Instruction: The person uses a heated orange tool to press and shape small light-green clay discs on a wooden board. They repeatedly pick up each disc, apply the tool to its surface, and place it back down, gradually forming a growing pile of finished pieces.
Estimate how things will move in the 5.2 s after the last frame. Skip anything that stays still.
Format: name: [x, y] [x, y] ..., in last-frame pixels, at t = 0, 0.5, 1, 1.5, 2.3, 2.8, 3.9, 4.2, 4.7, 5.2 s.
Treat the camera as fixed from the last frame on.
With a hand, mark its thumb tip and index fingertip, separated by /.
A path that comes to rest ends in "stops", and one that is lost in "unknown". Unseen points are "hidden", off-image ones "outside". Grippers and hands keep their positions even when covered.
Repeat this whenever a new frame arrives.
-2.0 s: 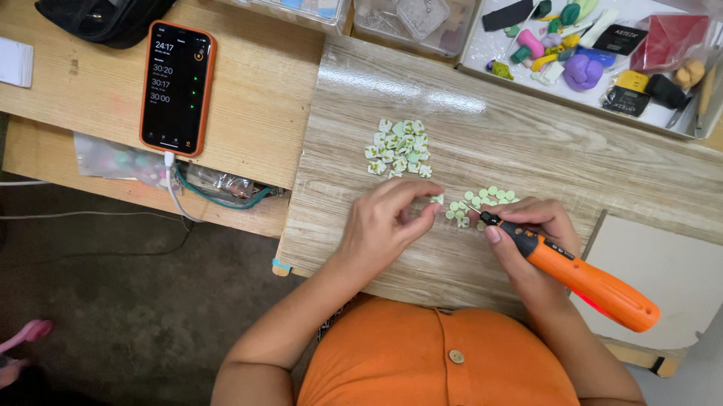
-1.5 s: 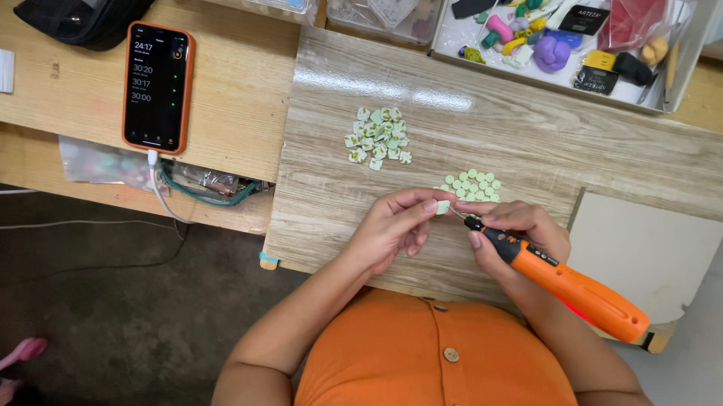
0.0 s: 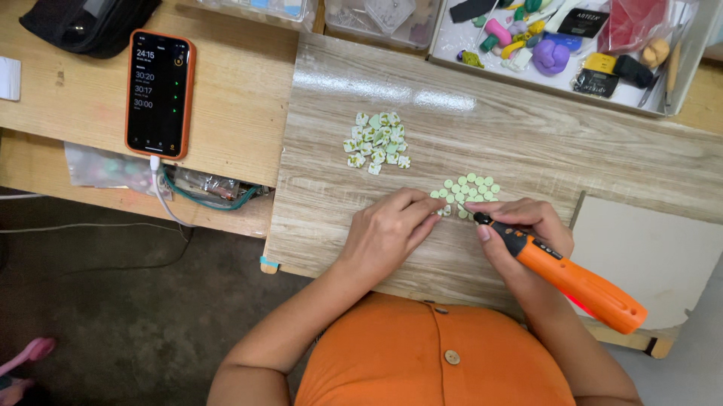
orange rotary tool: [561, 273] [529, 237] [529, 238] [545, 262] [558, 291] [563, 295] [517, 244] [517, 246] [529, 261] [563, 294]
light-green patterned clay piece: [403, 161] [407, 163] [413, 186] [421, 199] [447, 215] [447, 214] hidden hidden hidden hidden
light-green patterned clay piece: [374, 168] [374, 168] [374, 168] [374, 168] [374, 168] [374, 168] [388, 189] [392, 195] [402, 199] [449, 217]
left hand: [437, 217]/[441, 205] [394, 171]/[404, 156] [409, 193]/[410, 178] [423, 207]/[419, 193] [440, 216]/[451, 205] [441, 214]/[452, 202] [378, 198]/[385, 187] [397, 199]/[377, 192] [398, 205]/[396, 193] [439, 215]/[453, 205]
right hand: [481, 226]/[500, 221] [449, 201]/[466, 193] [449, 201]/[468, 194] [465, 216]/[483, 213] [468, 243]/[487, 234] [475, 245]/[492, 239] [438, 208]/[456, 202] [437, 208]/[454, 203] [450, 219]/[467, 212] [472, 248]/[494, 237]

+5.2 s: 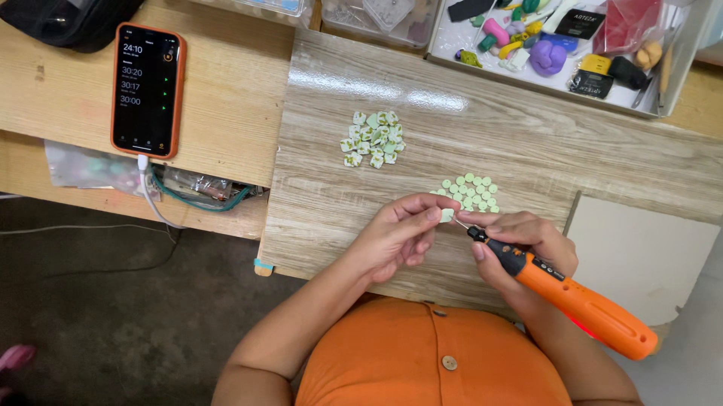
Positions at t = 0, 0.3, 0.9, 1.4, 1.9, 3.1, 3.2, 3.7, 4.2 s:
orange rotary tool: [565, 293] [565, 295] [561, 293] [556, 266] [509, 228] [567, 293] [567, 294] [576, 290] [521, 232]
light-green patterned clay piece: [446, 215] [449, 216] [450, 215] [427, 208] hidden hidden hidden hidden hidden
light-green patterned clay piece: hidden hidden hidden hidden hidden [445, 213] [444, 213] [440, 210] [410, 207]
left hand: [437, 214]/[451, 204] [439, 214]/[452, 203] [443, 217]/[454, 204] [430, 216]/[434, 198] [377, 168]/[363, 155] [437, 215]/[455, 204] [438, 216]/[454, 204] [431, 210]/[447, 199] [391, 174]/[393, 152]
right hand: [472, 247]/[494, 236] [473, 245]/[493, 236] [473, 242]/[490, 235] [473, 219]/[492, 212] [424, 194]/[442, 185] [473, 243]/[493, 237] [474, 240]/[493, 236] [478, 239]/[497, 233] [442, 192]/[461, 187]

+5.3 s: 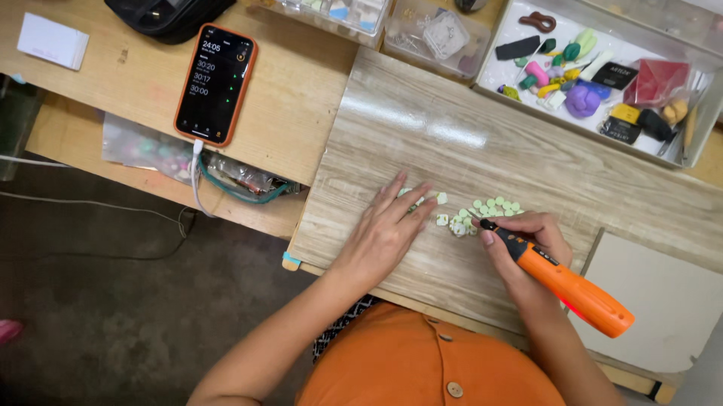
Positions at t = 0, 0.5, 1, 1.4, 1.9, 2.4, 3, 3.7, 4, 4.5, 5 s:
orange rotary tool: [559, 279] [557, 292] [560, 288] [581, 328] [569, 338] [567, 335] [587, 338] [586, 313] [554, 308] [532, 309] [561, 333]
light-green patterned clay piece: [442, 198] [441, 199] [446, 222] [450, 243] [455, 255] [457, 254] [465, 250] [476, 231] hidden hidden hidden
pile of square patterned clay pieces: [411, 200] [408, 210] [403, 222] [400, 233] [400, 233] [400, 233] [400, 233] [400, 233] [406, 241] [419, 257] [398, 234]
left hand: [423, 225]/[437, 203] [441, 250]/[445, 220] [438, 203]/[436, 202] [441, 248]/[457, 231] [447, 256]/[462, 241] [450, 256]/[463, 239] [457, 253]/[470, 236] [463, 239]/[467, 226] [436, 248]/[440, 226] [416, 238]/[426, 226] [439, 252]/[449, 233]
right hand: [483, 232]/[503, 227] [488, 243]/[506, 239] [489, 239]/[508, 236] [492, 277]/[512, 270] [480, 283]/[499, 278] [482, 279]/[498, 277] [500, 277]/[516, 274] [514, 256]/[532, 258] [483, 258]/[500, 257] [464, 262]/[481, 260] [477, 279]/[496, 273]

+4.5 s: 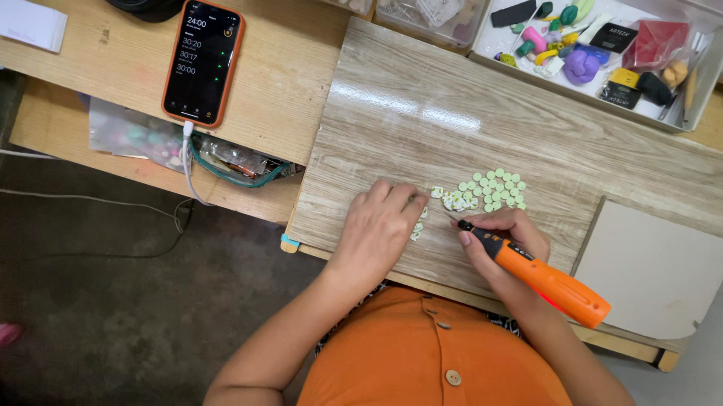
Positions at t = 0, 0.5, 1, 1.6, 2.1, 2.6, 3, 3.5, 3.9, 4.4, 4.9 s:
orange rotary tool: [535, 274] [566, 292] [564, 292] [562, 292] [584, 281] [576, 270] [578, 281] [574, 282] [567, 280] [578, 289] [563, 295]
light-green patterned clay piece: hidden [442, 215] [446, 223] [447, 226] [452, 223] [457, 220] hidden hidden hidden hidden hidden
pile of square patterned clay pieces: [418, 226] [399, 201] stops
left hand: [415, 211]/[424, 198] [439, 221]/[448, 203] [440, 228]/[451, 215] [444, 232]/[453, 216] [450, 222]/[457, 216] [432, 199]/[436, 188] [444, 213]/[460, 202] [454, 225]/[461, 215] [425, 227]/[427, 207] [443, 214]/[449, 204] [445, 217]/[462, 209]
right hand: [464, 231]/[481, 229] [479, 245]/[498, 238] [477, 248]/[494, 241] [476, 248]/[492, 243] [505, 232]/[523, 229] [497, 227]/[515, 224] [494, 240]/[511, 234] [496, 238]/[512, 232] [486, 239]/[505, 232] [494, 245]/[511, 239] [479, 250]/[500, 242]

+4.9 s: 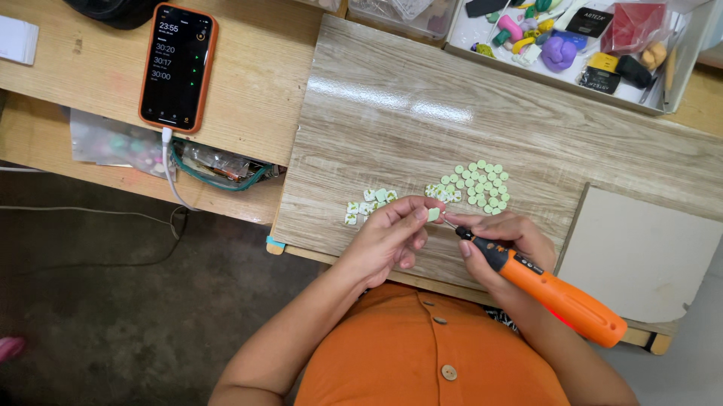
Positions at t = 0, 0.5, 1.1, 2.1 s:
left hand: [425, 213]/[443, 204] [427, 214]/[440, 205] [427, 213]/[440, 205] [392, 234]/[398, 218]

